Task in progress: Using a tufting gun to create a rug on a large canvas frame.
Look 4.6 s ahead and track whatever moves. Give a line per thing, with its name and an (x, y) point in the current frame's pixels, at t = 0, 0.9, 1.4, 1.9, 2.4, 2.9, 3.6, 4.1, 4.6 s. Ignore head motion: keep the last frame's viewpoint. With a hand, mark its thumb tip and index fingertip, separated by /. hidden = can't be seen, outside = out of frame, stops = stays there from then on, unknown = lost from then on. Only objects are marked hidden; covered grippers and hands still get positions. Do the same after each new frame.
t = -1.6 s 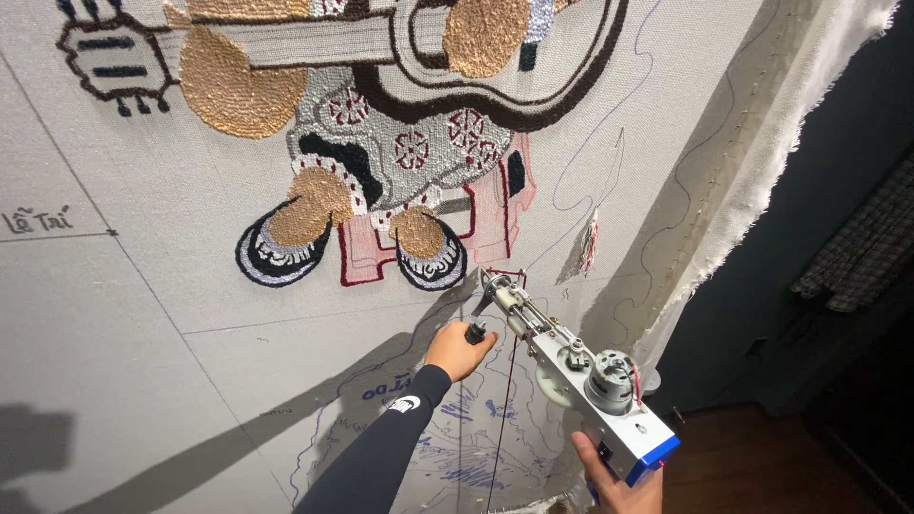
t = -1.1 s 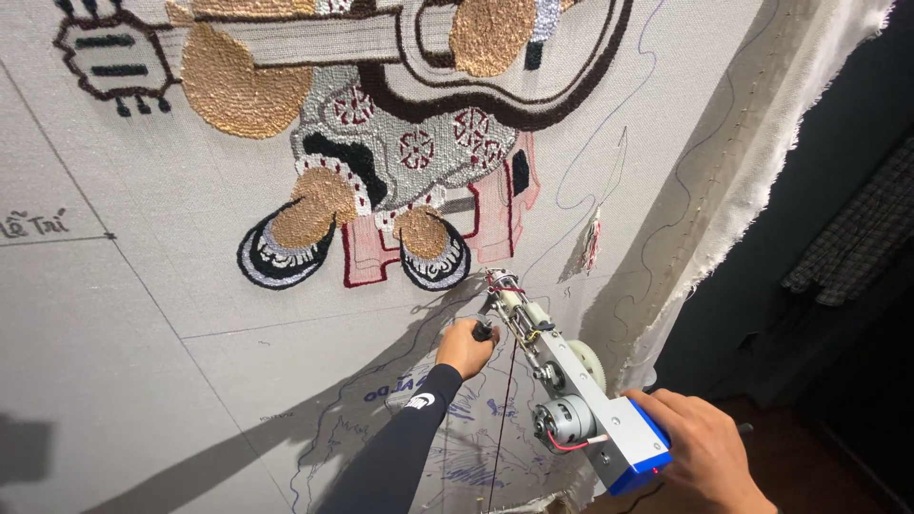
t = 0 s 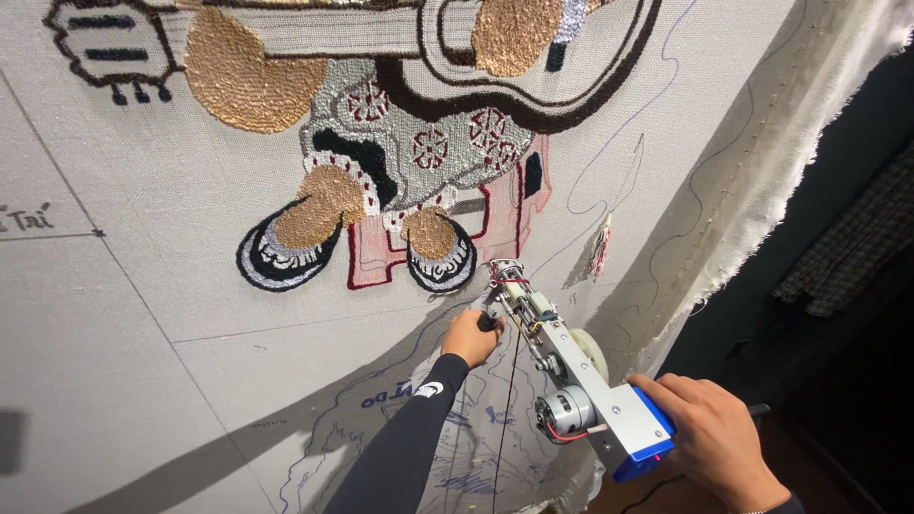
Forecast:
silver and blue tufting gun: (577, 374) (630, 377) (627, 374) (609, 346) (601, 343) (599, 345) stops
left hand: (506, 321)/(493, 330) (541, 323)/(527, 336) (538, 319)/(525, 334) (526, 302)/(509, 312) (513, 298)/(498, 306) (510, 300)/(494, 301) stops
right hand: (641, 429)/(631, 374) (692, 424)/(685, 373) (689, 419)/(681, 367) (673, 375)/(660, 330) (669, 370)/(657, 332) (668, 377)/(655, 336) (666, 372)/(651, 334) stops

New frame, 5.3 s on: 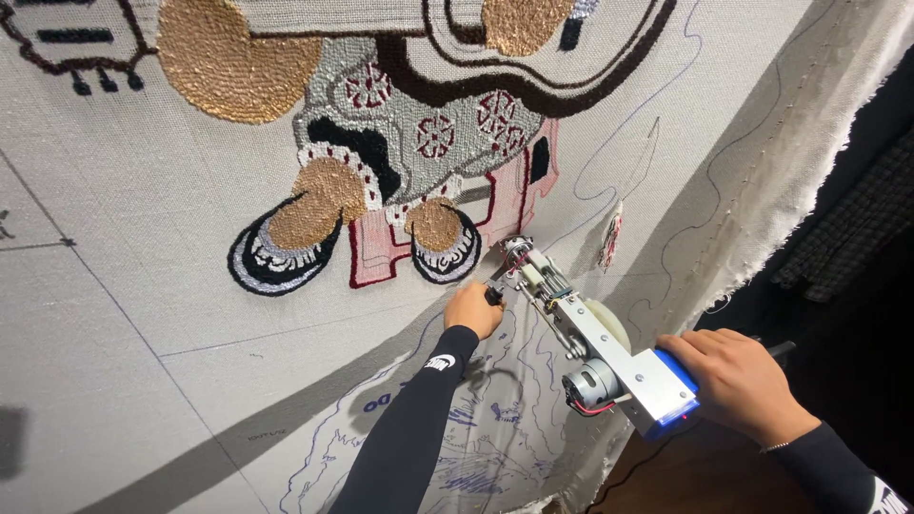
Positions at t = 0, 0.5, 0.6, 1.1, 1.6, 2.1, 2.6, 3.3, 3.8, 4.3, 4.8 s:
silver and blue tufting gun: (600, 344) (599, 341) (599, 341) (596, 339) (590, 346) (585, 352) (581, 362) (578, 355) (575, 350) stops
left hand: (503, 300)/(490, 299) (502, 299)/(488, 298) (501, 299)/(487, 299) (498, 300)/(486, 296) (492, 303)/(479, 301) (485, 304)/(475, 303) (475, 302)/(465, 299) (472, 300)/(463, 295) (466, 298)/(456, 292) stops
right hand: (671, 372)/(655, 335) (669, 379)/(654, 335) (669, 377)/(653, 334) (668, 375)/(650, 335) (661, 383)/(645, 340) (652, 396)/(637, 350) (626, 423)/(628, 375) (627, 424)/(618, 383) (609, 427)/(608, 382) (586, 430)/(597, 395) (576, 433)/(588, 411)

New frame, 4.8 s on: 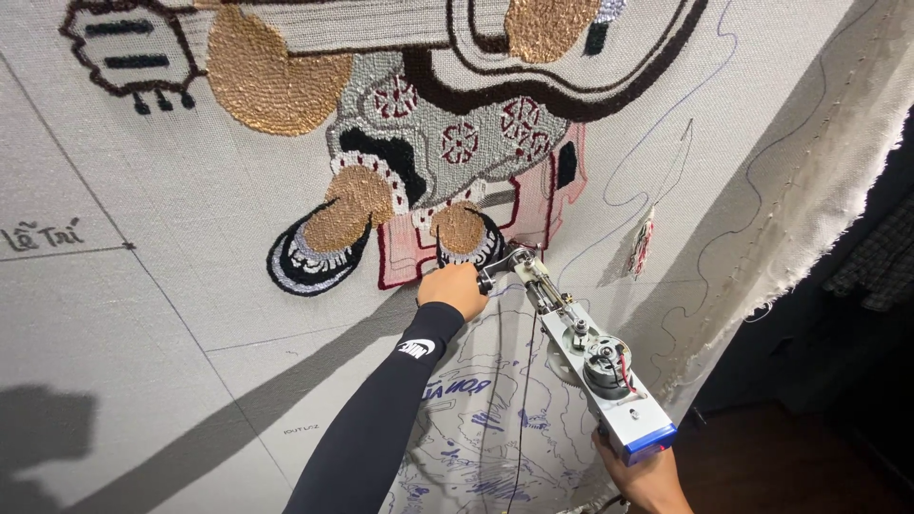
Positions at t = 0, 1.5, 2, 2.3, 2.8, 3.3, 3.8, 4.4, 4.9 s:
silver and blue tufting gun: (591, 351) (588, 351) (585, 347) (593, 353) (593, 357) (591, 360) (592, 363) (591, 365) (619, 410)
left hand: (482, 296)/(471, 289) (478, 290)/(466, 283) (496, 298)/(481, 292) (506, 298)/(494, 298) (517, 299)/(508, 299) (517, 296)/(505, 301) (515, 294)/(509, 303) (513, 294)/(507, 301) (547, 347)/(541, 350)
right hand: (595, 439)/(608, 417) (580, 431)/(585, 411) (605, 432)/(609, 401) (627, 431)/(633, 386) (644, 421)/(649, 364) (647, 416)/(647, 364) (657, 419)/(649, 362) (662, 419)/(650, 364) (675, 460)/(679, 418)

